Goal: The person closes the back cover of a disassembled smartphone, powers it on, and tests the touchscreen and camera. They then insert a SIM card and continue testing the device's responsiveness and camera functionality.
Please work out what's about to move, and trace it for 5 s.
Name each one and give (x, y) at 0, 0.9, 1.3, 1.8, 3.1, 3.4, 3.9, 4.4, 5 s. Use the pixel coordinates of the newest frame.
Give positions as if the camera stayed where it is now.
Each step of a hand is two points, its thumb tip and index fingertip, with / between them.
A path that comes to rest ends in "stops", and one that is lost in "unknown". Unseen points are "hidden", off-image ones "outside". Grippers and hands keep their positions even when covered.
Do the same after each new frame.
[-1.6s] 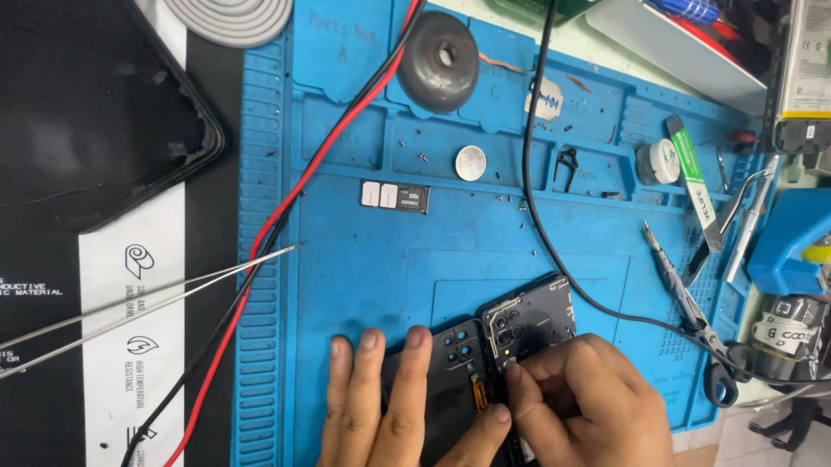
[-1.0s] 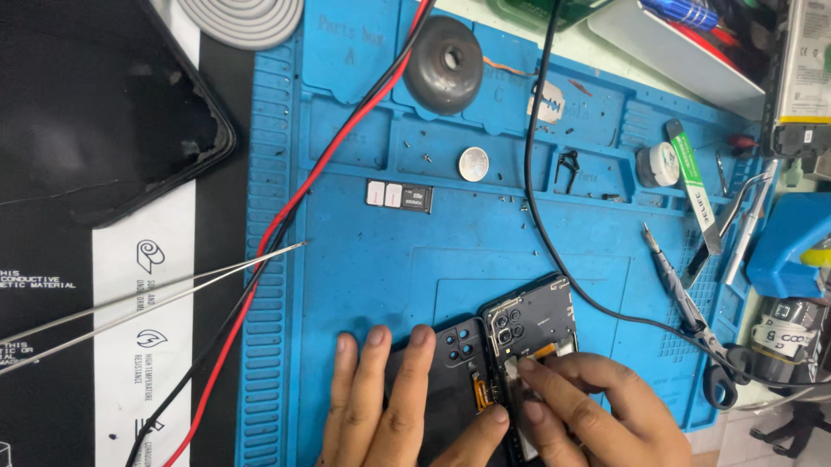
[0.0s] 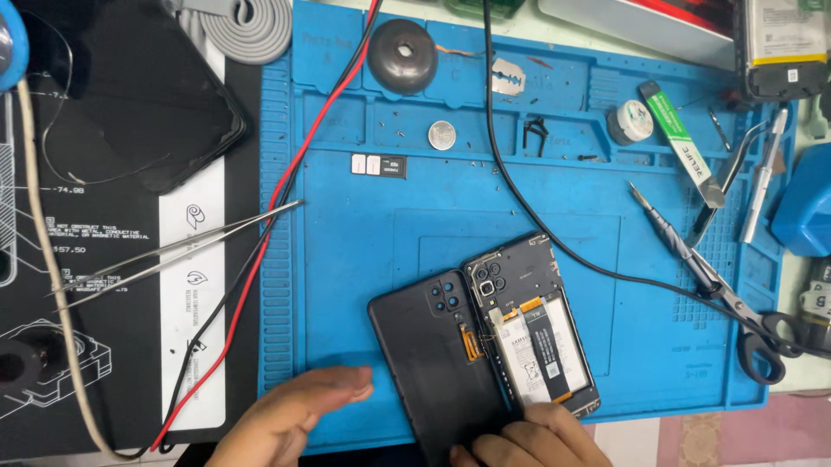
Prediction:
black smartphone: (532, 332) (516, 343) (509, 347) (502, 361) (507, 383) (498, 381) (485, 402) (440, 373) (452, 391)
black phone back cover: (439, 367) (444, 382) (448, 385) (442, 385) (440, 389) (443, 397) (469, 407) (413, 385) hidden
left hand: (326, 426)/(346, 385) (466, 446)/(435, 354) (482, 458)/(452, 351) (476, 454)/(444, 359) outside/(431, 372) outside/(434, 367) outside/(461, 406) outside/(449, 358) (446, 440)/(461, 355)
right hand: (463, 447)/(457, 458) outside/(504, 460) (540, 411)/(577, 337) (544, 412)/(562, 361) (556, 437)/(564, 368) (551, 435)/(555, 366) outside/(517, 427) (451, 441)/(450, 401) (558, 374)/(551, 327)

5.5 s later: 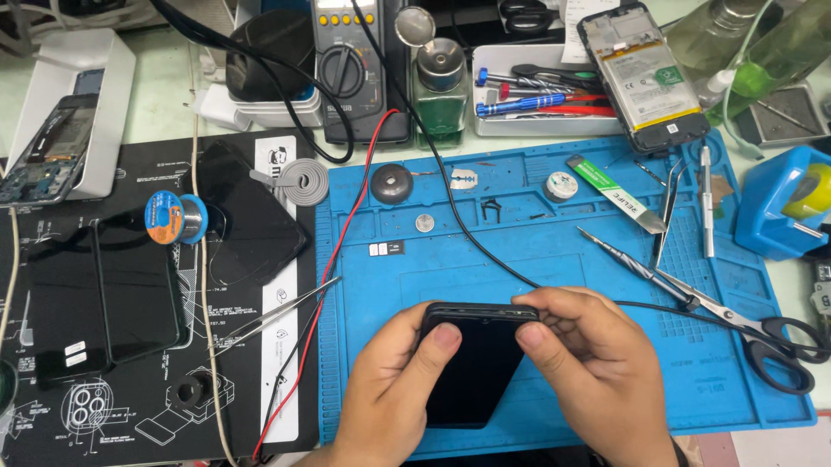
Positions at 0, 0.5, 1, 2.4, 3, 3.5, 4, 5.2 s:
black smartphone: (473, 363) (478, 377) (473, 375) (409, 374) (407, 372) (414, 364) (431, 363) (455, 352)
left hand: (448, 335)/(463, 308) (461, 349)/(466, 328) (472, 372)/(461, 324) (382, 332)/(390, 308) (358, 322)/(366, 299) (380, 317)/(383, 295) (403, 324)/(400, 293) (374, 339)/(353, 307)
right hand: (526, 334)/(525, 302) (530, 366)/(536, 333) (517, 371)/(532, 338) (435, 420)/(494, 430) (451, 436)/(507, 431) (467, 422)/(478, 355) (482, 415)/(490, 351) (528, 380)/(534, 341)

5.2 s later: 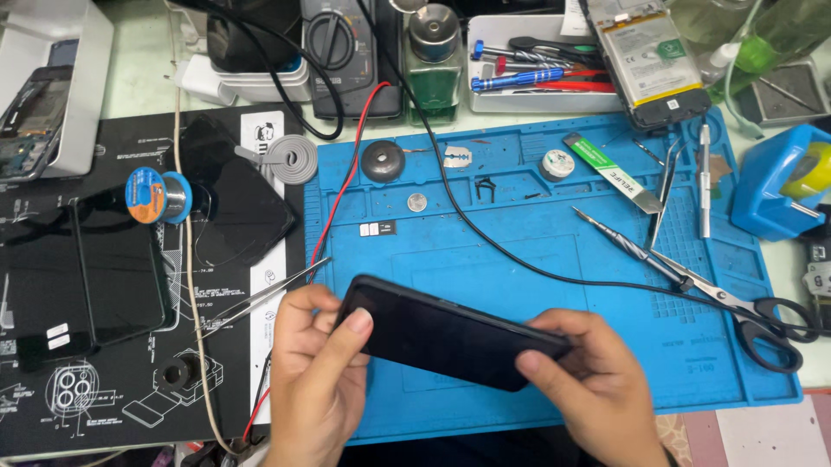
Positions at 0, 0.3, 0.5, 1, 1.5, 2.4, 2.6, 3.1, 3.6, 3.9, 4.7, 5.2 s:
black smartphone: (449, 335) (510, 370) (513, 372) (471, 358) (473, 367) (437, 388) (426, 381) (410, 374) (383, 371) (360, 349) (471, 348) (413, 351)
left hand: (366, 322)/(344, 289) (455, 409)/(454, 361) (472, 389)/(473, 355) (481, 391)/(479, 351) (482, 393)/(480, 361) (439, 349)/(421, 324) (425, 330)/(410, 311) (391, 307)/(376, 291) (339, 297)/(336, 283) (277, 291)/(276, 272) (420, 382)/(416, 352) (413, 349)/(419, 311)
right hand: (523, 363)/(530, 324) (542, 386)/(564, 337) (506, 405)/(516, 344) (516, 379)/(516, 336) (504, 388)/(514, 340) (459, 405)/(510, 402) (447, 406)/(503, 402) (436, 410)/(500, 414) (437, 440)/(500, 432) (440, 447)/(494, 426) (528, 374)/(536, 327) (438, 404)/(475, 395)

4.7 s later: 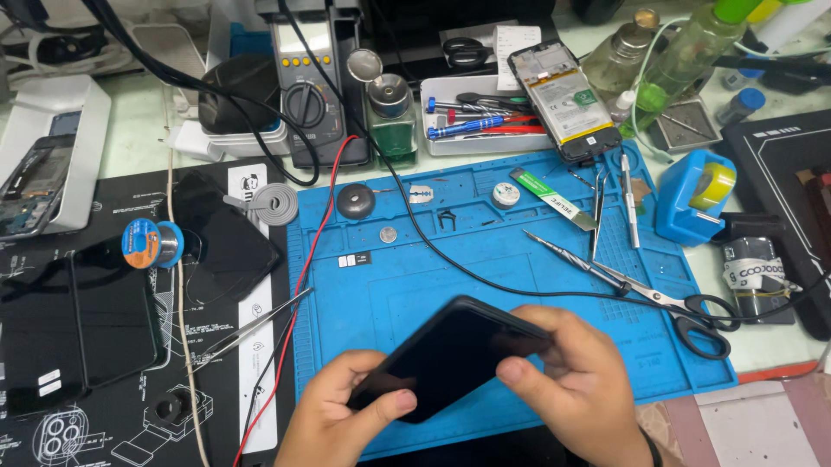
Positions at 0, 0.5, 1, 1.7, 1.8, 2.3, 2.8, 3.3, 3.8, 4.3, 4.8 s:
black smartphone: (448, 359) (395, 366) (391, 363) (323, 385) (302, 379) (334, 385) (339, 390) (333, 393) (332, 399) (342, 403) (346, 402)
black SIM card tray: (355, 259) (355, 259) (355, 259) (355, 259) (355, 259) (353, 258) (363, 262) (365, 265) (447, 328) (438, 324) (438, 324)
left hand: (404, 398)/(399, 371) (395, 365)/(399, 331) (404, 356)/(397, 329) (328, 379)/(307, 338) (316, 377)/(297, 343) (345, 379)/(333, 350) (355, 389)/(345, 363) (348, 392)/(339, 365) (350, 396)/(341, 372) (360, 406)/(355, 381) (369, 412)/(373, 390)
right hand: (497, 374)/(502, 332) (419, 411)/(453, 400) (420, 427)/(457, 409) (414, 381)/(403, 357) (407, 354)/(393, 350) (372, 259)/(365, 254) (376, 261)/(379, 252) (384, 264)/(385, 256) (466, 326)/(467, 315) (413, 289)/(413, 277) (364, 263)/(364, 255)

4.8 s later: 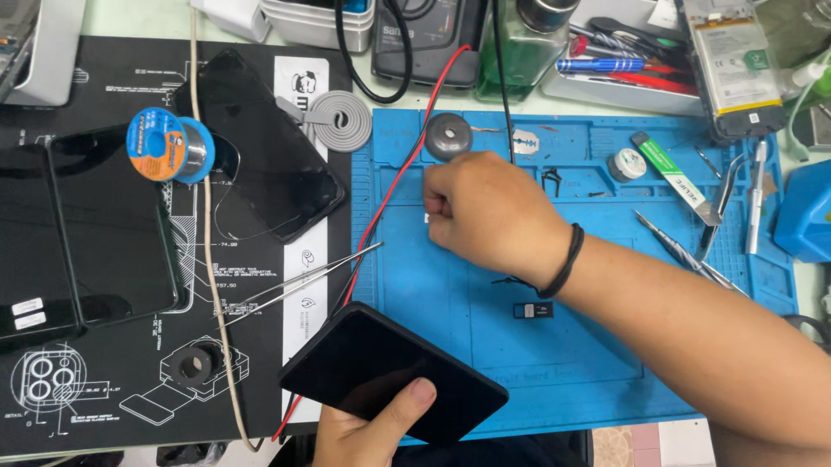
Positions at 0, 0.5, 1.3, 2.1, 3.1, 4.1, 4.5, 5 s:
black smartphone: (393, 374) (387, 377) (380, 371) (377, 367) (372, 364) (376, 368) stops
white nano SIM card: (427, 218) (460, 251) (519, 309) (519, 312) (521, 308) (521, 313) (516, 314) (517, 321)
left hand: (423, 390)/(422, 362) (420, 392)/(415, 364) (413, 388)/(401, 351) (409, 381)/(398, 351) (399, 379)/(390, 350) (405, 385)/(399, 354) (402, 386)/(390, 342) (401, 393)/(384, 345)
right hand: (440, 221)/(441, 211) (517, 307)/(495, 302) (534, 343)/(519, 309) (561, 351)/(525, 318) (539, 350)/(515, 315) (542, 332)/(533, 300) (542, 324)/(545, 313) (541, 331)/(542, 315)

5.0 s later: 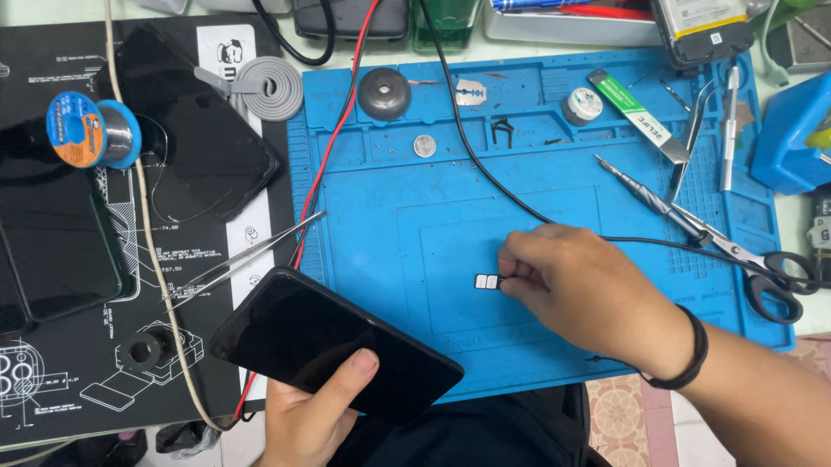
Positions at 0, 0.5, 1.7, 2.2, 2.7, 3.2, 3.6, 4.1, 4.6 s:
black smartphone: (336, 345) (326, 349) (332, 338) (343, 342) (393, 371) (447, 321) (454, 310) (453, 302) (470, 286)
black SIM card tray: (493, 282) (470, 341) (449, 334) hidden hidden hidden hidden hidden hidden
white nano SIM card: (480, 282) (458, 341) hidden hidden hidden hidden hidden hidden hidden
left hand: (367, 363)/(349, 317) (351, 363)/(332, 313) (344, 344)/(313, 292) (353, 350)/(328, 287) (378, 382)/(382, 330) (444, 356)/(436, 289) (458, 346)/(444, 268) (452, 336)/(436, 262) (460, 331)/(458, 257)
right hand: (506, 289)/(506, 273) (490, 349)/(485, 340) (456, 345)/(462, 335) (478, 389)/(482, 348) (528, 368)/(543, 328) (602, 275)/(524, 240) (525, 306)/(503, 307) (527, 306)/(496, 293) (492, 334)/(506, 263)

